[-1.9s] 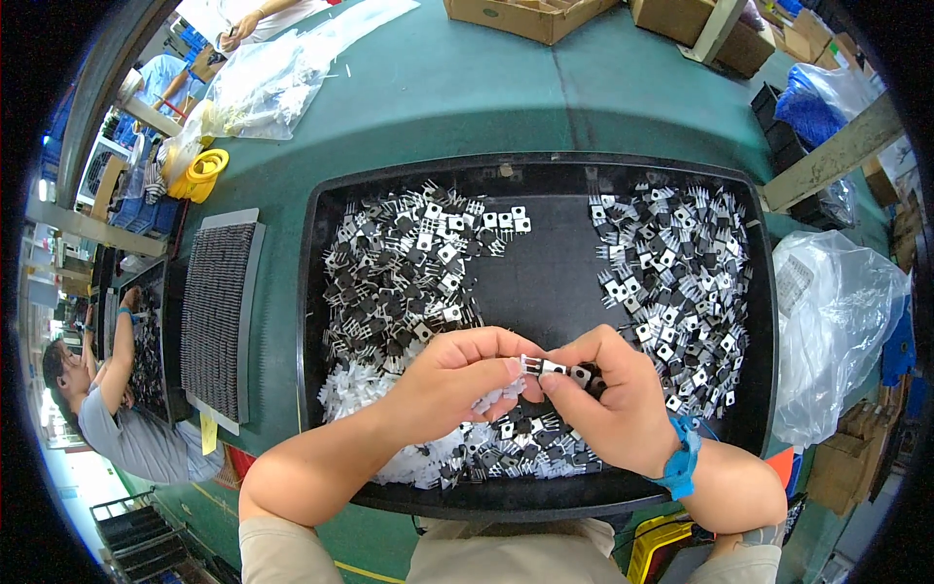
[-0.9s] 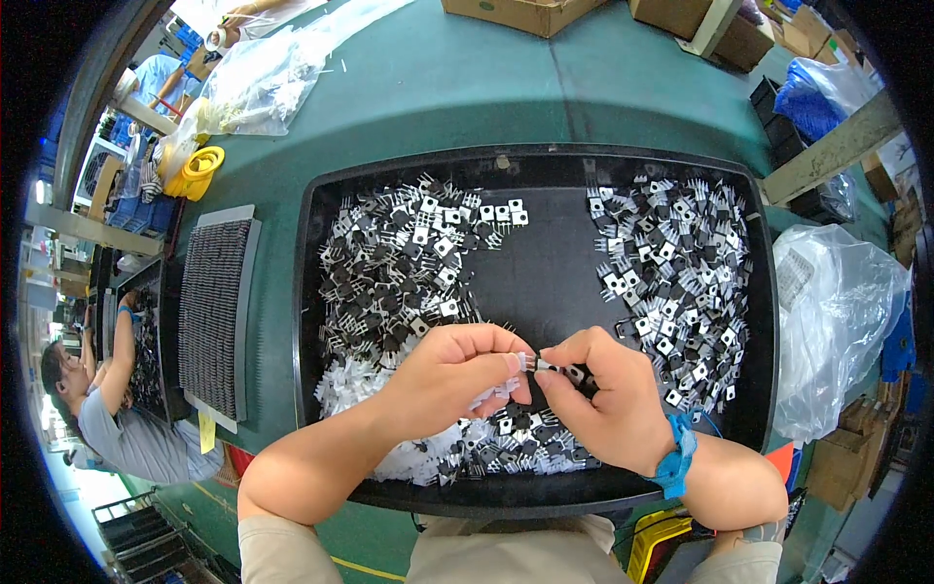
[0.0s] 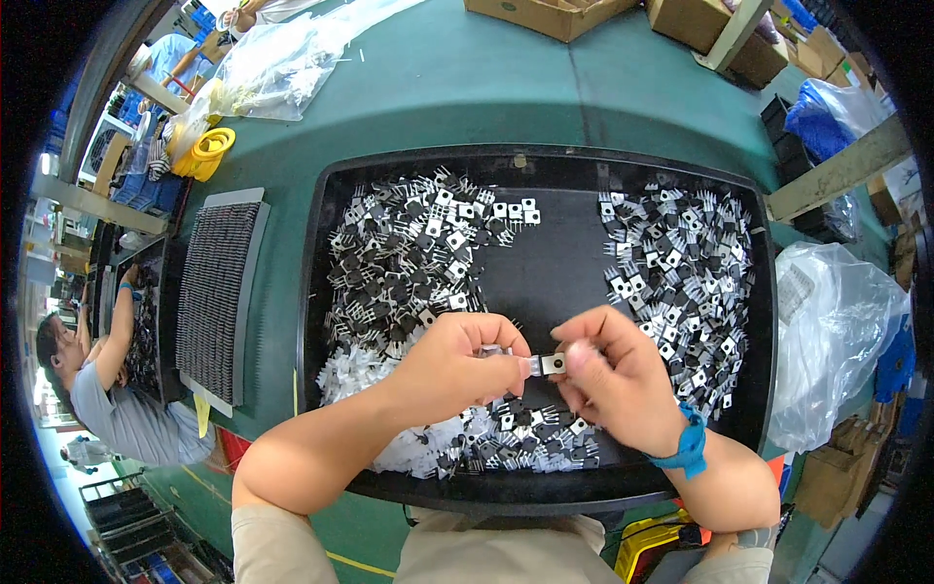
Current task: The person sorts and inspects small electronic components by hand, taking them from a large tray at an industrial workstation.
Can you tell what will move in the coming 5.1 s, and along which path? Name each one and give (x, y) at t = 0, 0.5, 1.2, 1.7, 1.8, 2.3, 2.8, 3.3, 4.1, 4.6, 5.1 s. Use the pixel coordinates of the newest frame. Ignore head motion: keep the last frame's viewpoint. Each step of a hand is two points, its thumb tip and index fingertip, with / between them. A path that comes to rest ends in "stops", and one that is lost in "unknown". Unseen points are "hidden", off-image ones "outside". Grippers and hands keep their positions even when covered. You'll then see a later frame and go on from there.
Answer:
handful of white plastic sleeves: (495, 352) (491, 362) (490, 361) (490, 373) (490, 375) (491, 377) (495, 372) (496, 359) (488, 363) (498, 348) (510, 351)
handful of black transistors: hidden hidden (592, 375) (598, 369) (598, 371) (601, 370) (595, 369) (586, 369) (605, 360) (618, 355) (602, 391)
black three-pin transistor: hidden hidden hidden hidden hidden hidden hidden hidden hidden (577, 352) (556, 362)
left hand: (527, 366)/(527, 367) (510, 332)/(526, 333) (508, 334)/(516, 332) (521, 341)/(530, 347) (523, 344)/(530, 352) (525, 349)/(529, 357) (530, 358)/(534, 367) (529, 376)/(527, 379) (505, 329)/(534, 333) (522, 344)/(534, 343) (529, 359)/(542, 358)
right hand: (560, 362)/(564, 348) (553, 384)/(541, 370) (550, 385)/(555, 367) (561, 382)/(567, 364) (563, 381)/(566, 365) (567, 375)/(568, 365) (567, 371)/(569, 361) (552, 377)/(560, 362) (552, 423)/(548, 418) (578, 365)/(582, 350) (572, 379)/(570, 363)

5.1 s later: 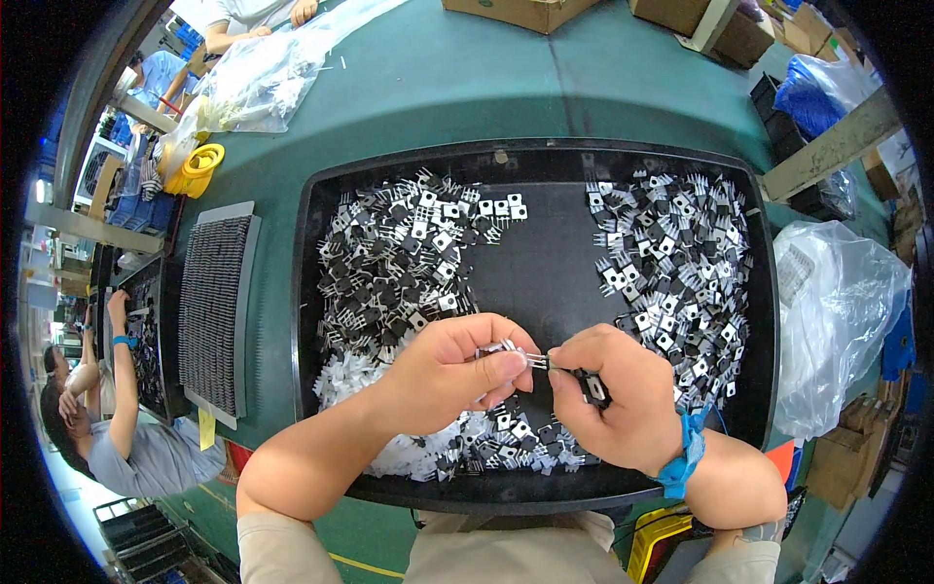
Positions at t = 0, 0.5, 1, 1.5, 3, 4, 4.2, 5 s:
handful of white plastic sleeves: (499, 352) (497, 353) (497, 359) (487, 359) (478, 367) (499, 390) (498, 390) (487, 363)
left hand: (519, 359)/(532, 356) (524, 362)/(535, 360) (525, 370)/(534, 365) (524, 375)/(524, 376) (503, 330)/(528, 336) (520, 357)/(539, 366) (519, 361)/(539, 370) (528, 376)/(526, 380)
right hand: (563, 377)/(559, 362) (562, 375)/(562, 362) (558, 384)/(552, 369) (552, 379)/(554, 362) (571, 422)/(576, 401) (565, 378)/(559, 359) (568, 378)/(559, 360) (553, 383)/(547, 366)

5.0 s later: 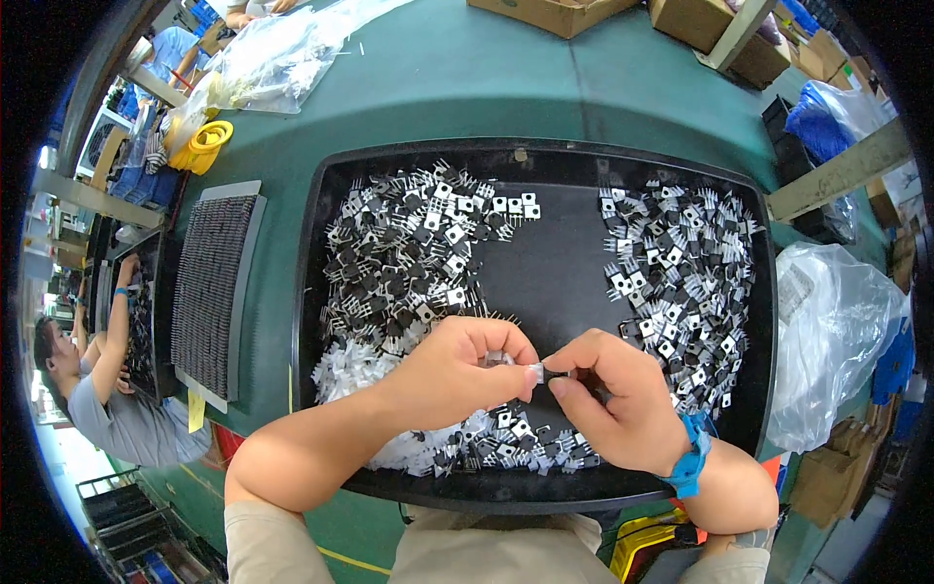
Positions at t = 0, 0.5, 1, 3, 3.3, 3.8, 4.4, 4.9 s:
black three-pin transistor: (549, 374) (626, 371) hidden hidden hidden hidden hidden hidden
black three-pin transistor: hidden hidden hidden hidden hidden hidden (564, 365) (544, 374)
left hand: (536, 375)/(533, 378) (511, 342)/(527, 354) (515, 333)/(544, 335) (529, 373)/(535, 372) (531, 374)/(529, 378) (517, 333)/(538, 339) (531, 370)/(549, 365) (530, 383)/(549, 379)
right hand: (561, 382)/(556, 365) (628, 309)/(612, 334) (582, 435)/(581, 423) (571, 377)/(574, 357) (553, 374)/(557, 357) (531, 431)/(536, 415) (590, 380)/(584, 366) (567, 386)/(558, 372)

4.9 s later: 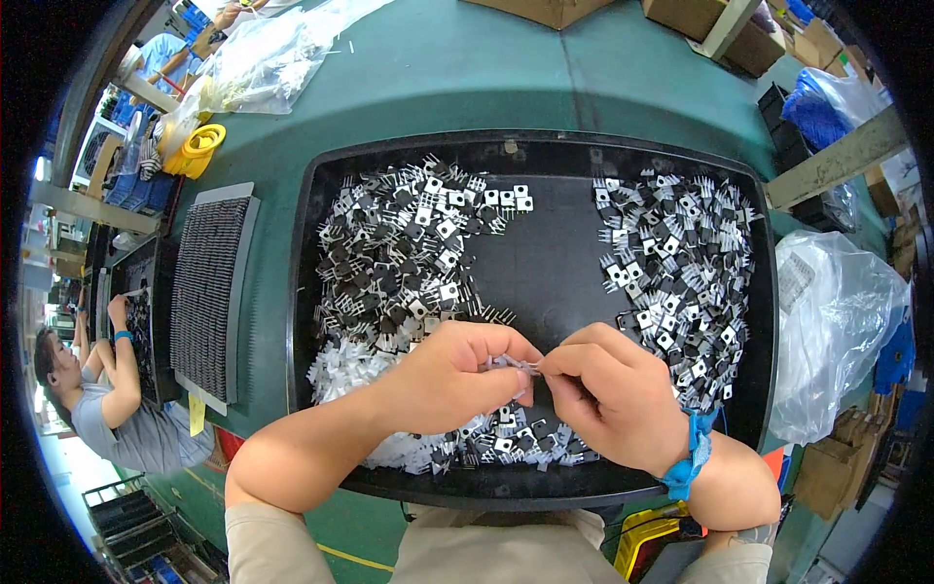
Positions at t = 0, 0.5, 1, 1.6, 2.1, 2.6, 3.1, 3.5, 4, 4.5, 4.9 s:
handful of white plastic sleeves: (501, 364) (490, 351) (493, 351) (479, 359) (484, 365) (505, 363) (499, 362) (487, 353) (492, 364) (491, 364) (495, 340)
handful of black transistors: (611, 376) (609, 367) (596, 364) hidden hidden hidden hidden (605, 363) (598, 363) (591, 363) hidden
black three-pin transistor: hidden hidden hidden hidden hidden (553, 358) (540, 365) (550, 357) (534, 372) (546, 364) hidden
left hand: (525, 378)/(544, 373) (525, 364)/(528, 366) (524, 370)/(524, 370) (501, 340)/(521, 340) (500, 336)/(540, 325) (524, 369)/(534, 362) (525, 373)/(534, 366) (518, 367)/(527, 360) (530, 377)/(525, 381) (532, 379)/(527, 383) (513, 347)/(525, 335)
right hand: (562, 380)/(552, 366) (571, 369)/(568, 362) (554, 369)/(552, 358) (541, 373)/(548, 366) (534, 456)/(529, 446) (574, 367)/(565, 349) (559, 378)/(550, 357) (566, 366)/(562, 354) (546, 375)/(543, 363) (543, 374)/(545, 361) (537, 434)/(543, 421)

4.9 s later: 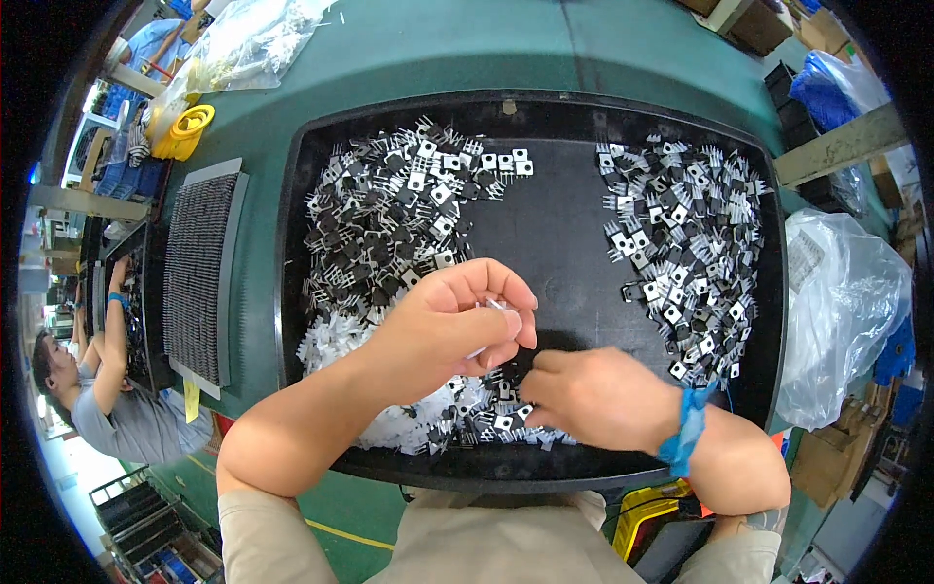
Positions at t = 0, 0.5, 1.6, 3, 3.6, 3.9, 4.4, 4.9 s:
handful of white plastic sleeves: (495, 311) (496, 315) (498, 323) (484, 322) (490, 327) (492, 303) (482, 316) (486, 287)
handful of black transistors: hidden hidden (623, 356) (614, 351) (593, 340) (593, 346) (595, 357) (596, 368)
black three-pin transistor: hidden hidden (568, 334) (556, 328) (549, 343) hidden hidden hidden
left hand: (515, 319)/(527, 306) (514, 327)/(529, 303) (518, 317)/(529, 300) (527, 331)/(525, 336) (533, 349)/(526, 350) (512, 318)/(525, 286) (499, 299)/(523, 283) (507, 308)/(516, 268)
right hand: (539, 412)/(545, 398) (541, 439)/(535, 426) (570, 350)/(576, 324) (566, 341)/(567, 320) (546, 355)/(554, 332) (537, 381)/(531, 366) (522, 412)/(511, 403) (555, 383)/(551, 362)

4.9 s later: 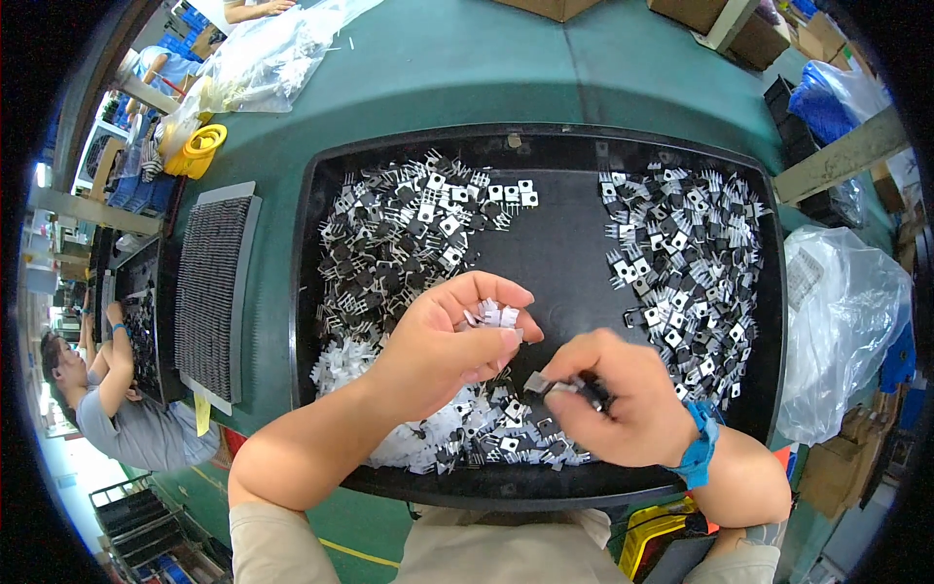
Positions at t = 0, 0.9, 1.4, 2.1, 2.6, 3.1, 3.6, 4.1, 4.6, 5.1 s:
handful of white plastic sleeves: (492, 317) (497, 347) (499, 345) (495, 339) (491, 351) (495, 350) (491, 332) (495, 326) (501, 341) (489, 341)
handful of black transistors: (595, 393) (596, 385) (597, 380) (598, 380) (598, 373) (592, 359) (599, 365) (607, 372) (605, 368) (615, 363)
black three-pin transistor: (547, 385) (538, 370) (552, 363) (552, 370) (552, 361) (552, 362) hidden hidden hidden hidden
left hand: (512, 336)/(520, 298) (527, 380)/(544, 325) (532, 375)/(545, 326) (529, 363)/(539, 326) (533, 367)/(527, 369) (530, 363)/(533, 363) (508, 322)/(526, 299) (514, 334)/(528, 306) (526, 349)/(540, 328) (522, 348)/(531, 347)
right hand: (556, 407)/(553, 387) (561, 378)/(543, 359) (566, 374)/(557, 352) (562, 384)/(553, 365) (562, 369)/(564, 349) (545, 370)/(554, 351) (541, 404)/(545, 392) (564, 375)/(574, 358) (558, 370)/(565, 358) (570, 365)/(574, 350)

